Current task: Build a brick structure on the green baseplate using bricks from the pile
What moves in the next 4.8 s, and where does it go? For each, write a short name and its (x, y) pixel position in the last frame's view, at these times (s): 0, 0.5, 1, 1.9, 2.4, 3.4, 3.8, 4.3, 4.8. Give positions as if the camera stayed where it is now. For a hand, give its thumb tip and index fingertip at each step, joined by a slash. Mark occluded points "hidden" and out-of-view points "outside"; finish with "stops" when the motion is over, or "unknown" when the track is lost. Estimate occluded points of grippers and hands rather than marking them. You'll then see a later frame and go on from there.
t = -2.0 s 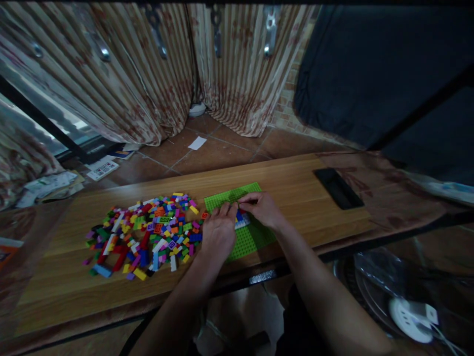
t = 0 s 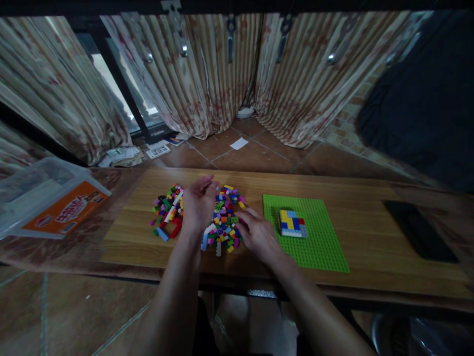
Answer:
small lime green brick: hidden hidden (257, 210) (293, 218) (292, 219) hidden hidden (291, 224) (291, 224)
left hand: (218, 184)/(216, 177) (226, 189)/(224, 183) (241, 194)/(241, 189) (280, 222)/(285, 214) (281, 225)/(287, 215) (280, 227)/(288, 217) (280, 228)/(285, 219) (273, 215)/(277, 203) (229, 185)/(228, 177)
right hand: (239, 224)/(233, 216) (234, 225)/(230, 224) (262, 213)/(258, 213) (298, 222)/(295, 217) (297, 219)/(290, 217) (293, 213)/(295, 214) (292, 212)/(297, 218) (333, 197)/(330, 210) (279, 221)/(277, 225)

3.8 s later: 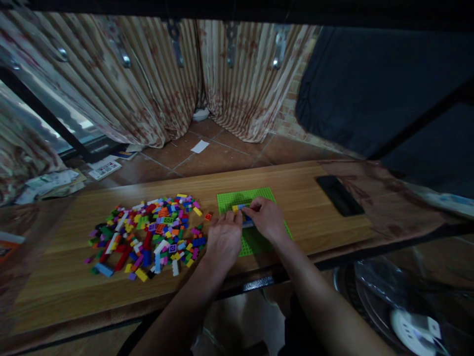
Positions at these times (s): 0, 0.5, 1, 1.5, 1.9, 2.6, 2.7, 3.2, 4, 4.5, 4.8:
small orange brick: hidden hidden hidden hidden hidden hidden hidden hidden (217, 222) (215, 228) (207, 233)
left hand: (234, 226)/(240, 216) (224, 216)/(227, 203) (170, 198)/(170, 189) (144, 200)/(143, 192) (144, 204)/(146, 197) (175, 228)/(177, 234) (178, 225)/(179, 231) (194, 229)/(196, 234) (214, 219)/(221, 214) (177, 212)/(185, 210) (157, 227)/(165, 225)
right hand: (243, 208)/(249, 212) (268, 187)/(270, 199) (225, 222)/(225, 226) (206, 247)/(197, 245) (204, 245)/(196, 244) (204, 240)/(198, 242) (205, 240)/(199, 242) (207, 237)/(203, 242) (222, 226)/(217, 222) (218, 232)/(213, 229) (211, 236)/(205, 233)

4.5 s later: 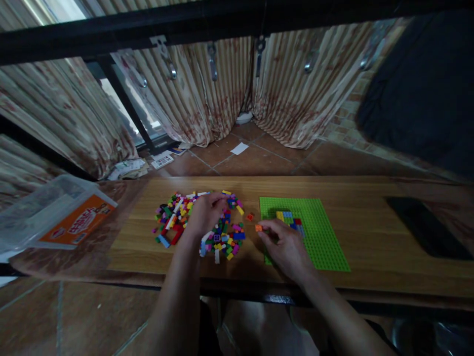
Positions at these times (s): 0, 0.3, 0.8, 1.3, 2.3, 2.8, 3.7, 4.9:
small orange brick: (258, 227) (250, 230) (246, 230) (246, 230) hidden hidden hidden (249, 230)
lime green brick: hidden hidden hidden hidden (260, 213) (280, 215) (302, 217) (297, 216)
left hand: (225, 205)/(231, 205) (206, 215)/(211, 215) (209, 217)/(216, 212) (208, 218)/(216, 213) (254, 217)/(260, 215) (274, 217)/(274, 213) (279, 225)/(286, 216) (285, 230)/(294, 218)
right hand: (262, 232)/(256, 228) (253, 234)/(247, 230) (250, 234)/(244, 229) (254, 231)/(247, 228) (257, 220)/(257, 214) (276, 222)/(273, 213) (303, 222)/(298, 215) (302, 217)/(299, 213)

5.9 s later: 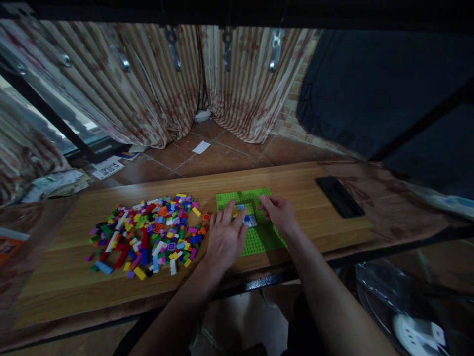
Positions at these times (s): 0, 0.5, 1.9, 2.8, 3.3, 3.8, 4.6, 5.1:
dark blue brick: (196, 239) (196, 239) (244, 207) (251, 218) stops
left hand: (245, 226)/(246, 211) (171, 194)/(171, 188) (214, 216)/(219, 217) (229, 219)/(233, 220) (234, 221)/(238, 221) (235, 222)/(239, 222) (202, 207)/(207, 206) (162, 203)/(168, 201)
right hand: (259, 197)/(258, 204) (229, 212)/(225, 213) (244, 213)/(246, 206) (251, 223)/(256, 220) (254, 213)/(256, 215) (252, 214)/(256, 220) (266, 198)/(264, 212) (212, 226)/(209, 229)

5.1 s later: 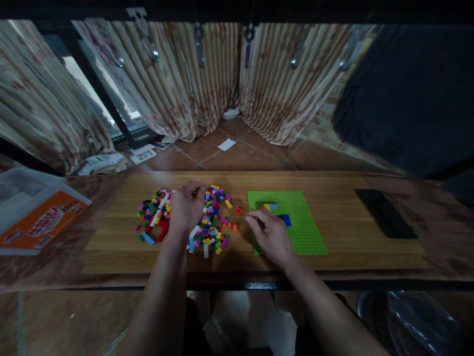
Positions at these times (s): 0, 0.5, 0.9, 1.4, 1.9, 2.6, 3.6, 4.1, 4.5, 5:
small orange brick: hidden hidden hidden hidden hidden (224, 203) (264, 206) (274, 219) (284, 232) (288, 230)
left hand: (204, 188)/(207, 188) (193, 195)/(199, 195) (188, 205)/(193, 204) (199, 214)/(194, 211) (200, 209)/(198, 211) (229, 208)/(228, 200) (272, 217)/(260, 202) unknown
right hand: (248, 218)/(244, 220) (241, 215)/(233, 212) (233, 215)/(227, 217) (231, 218)/(226, 218) (237, 217)/(231, 218) (244, 215)/(238, 215) outside/(367, 352) unknown

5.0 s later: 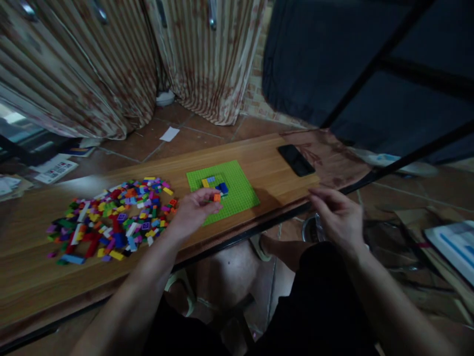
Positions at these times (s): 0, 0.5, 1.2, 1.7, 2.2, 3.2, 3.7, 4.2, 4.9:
small orange brick: (216, 197) (212, 191) (218, 189) (217, 186) (204, 194) (209, 191) stops
left hand: (225, 205)/(222, 194) (216, 195)/(213, 189) (217, 201)/(219, 192) (214, 198)/(216, 192) (204, 197)/(207, 198) (208, 193)/(207, 194) (209, 192)/(207, 194) (209, 192)/(205, 192) (199, 185)/(198, 190)
right hand: (311, 197)/(309, 192) (217, 199)/(212, 189) (221, 194)/(218, 188) (218, 191)/(218, 185) (216, 195)/(214, 187) (222, 187)/(218, 184) (219, 189)/(212, 188) (218, 192)/(210, 191) (227, 179)/(218, 174)

